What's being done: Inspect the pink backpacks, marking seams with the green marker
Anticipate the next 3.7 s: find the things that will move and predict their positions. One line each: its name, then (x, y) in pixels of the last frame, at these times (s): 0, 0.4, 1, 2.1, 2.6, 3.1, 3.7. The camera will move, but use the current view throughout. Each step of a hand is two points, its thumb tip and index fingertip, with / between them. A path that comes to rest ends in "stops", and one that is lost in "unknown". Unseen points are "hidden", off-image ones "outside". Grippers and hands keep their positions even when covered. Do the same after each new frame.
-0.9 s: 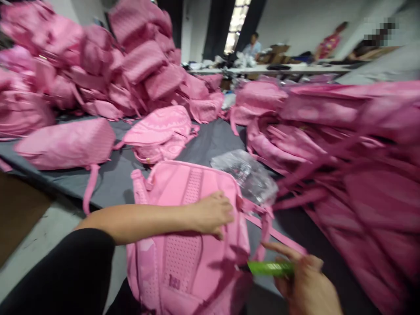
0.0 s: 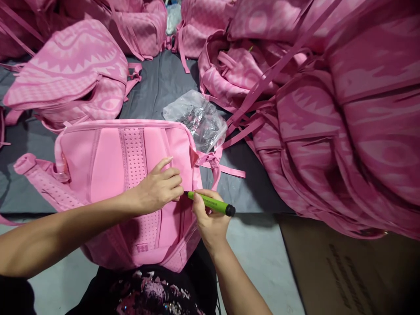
pink backpack with padded mesh back: (128, 191) (129, 190) (128, 187) (142, 201) (143, 245) (132, 243) (152, 237)
green marker: (211, 203) (211, 202) (210, 202) hidden hidden (172, 217) (172, 239)
left hand: (183, 193)/(176, 192) (182, 190)/(176, 191) (182, 190)/(176, 191) (168, 193)/(170, 183) (196, 243)/(190, 219) (132, 199)/(132, 189) (153, 190)/(169, 141)

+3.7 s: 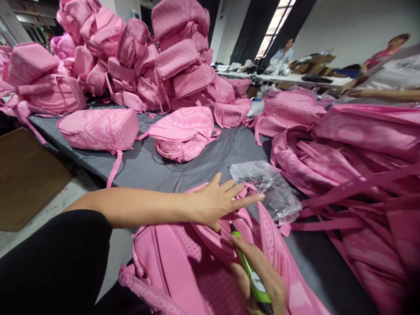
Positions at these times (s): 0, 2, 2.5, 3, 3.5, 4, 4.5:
pink backpack with padded mesh back: (213, 262) hidden hidden (208, 267) (217, 266) (220, 270) (224, 265)
green marker: (251, 270) hidden hidden hidden (235, 248) (228, 239) (228, 239)

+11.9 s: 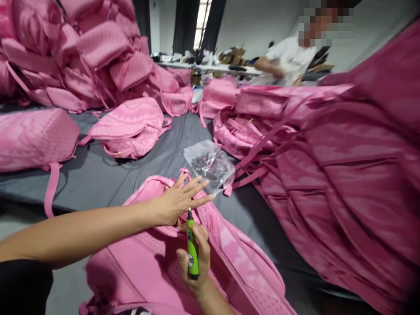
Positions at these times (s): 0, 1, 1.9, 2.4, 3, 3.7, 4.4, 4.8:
pink backpack with padded mesh back: (177, 258) (176, 243) (171, 237) (174, 236) (170, 233) stops
green marker: (192, 245) (189, 224) (199, 204) (188, 233) (188, 221) (188, 223) (217, 198) (188, 206)
left hand: (185, 222)/(213, 197) (178, 204)/(200, 188) (177, 198)/(194, 179) (177, 199)/(191, 176) (177, 200)/(192, 175) (171, 196)/(191, 179) (174, 199)/(189, 176) (171, 196)/(188, 176)
right hand: (183, 250)/(195, 228) (180, 230)/(192, 210) (192, 203)/(186, 201) (190, 231)/(185, 230) (197, 220)/(190, 218) (198, 217)/(188, 215) (199, 192)/(201, 193) (180, 208)/(177, 201)

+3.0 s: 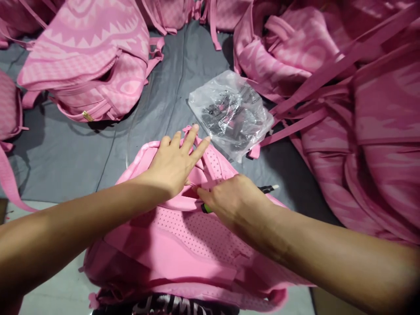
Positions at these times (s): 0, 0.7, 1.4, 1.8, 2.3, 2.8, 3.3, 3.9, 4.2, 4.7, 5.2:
pink backpack with padded mesh back: (184, 227) (186, 227) (187, 231) (183, 231) (177, 232) (178, 234) (181, 235) (204, 228) (206, 205) (212, 190) (208, 201)
green marker: (206, 207) (206, 208) (294, 202) (212, 203) (201, 205) (199, 207) (198, 207) (190, 202) (343, 156) (255, 131) (348, 142)
small black card: hidden hidden hidden hidden hidden hidden hidden hidden hidden (250, 158) (305, 161)
left hand: (186, 178)/(208, 138) (178, 174)/(207, 144) (182, 178)/(204, 141) (177, 175)/(203, 141) (181, 174)/(201, 143) (180, 176)/(200, 143) (176, 172)/(199, 142) (173, 173)/(197, 143) (169, 172)/(194, 144) stops
right hand: (221, 206)/(209, 202) (221, 201)/(204, 196) (239, 184)/(238, 180) (197, 204)/(191, 190) (188, 204)/(185, 195) (183, 201)/(184, 194) (182, 199)/(180, 195) (185, 200)/(187, 206) (305, 150)/(289, 143) (250, 134)/(255, 132) (294, 153)/(315, 156)

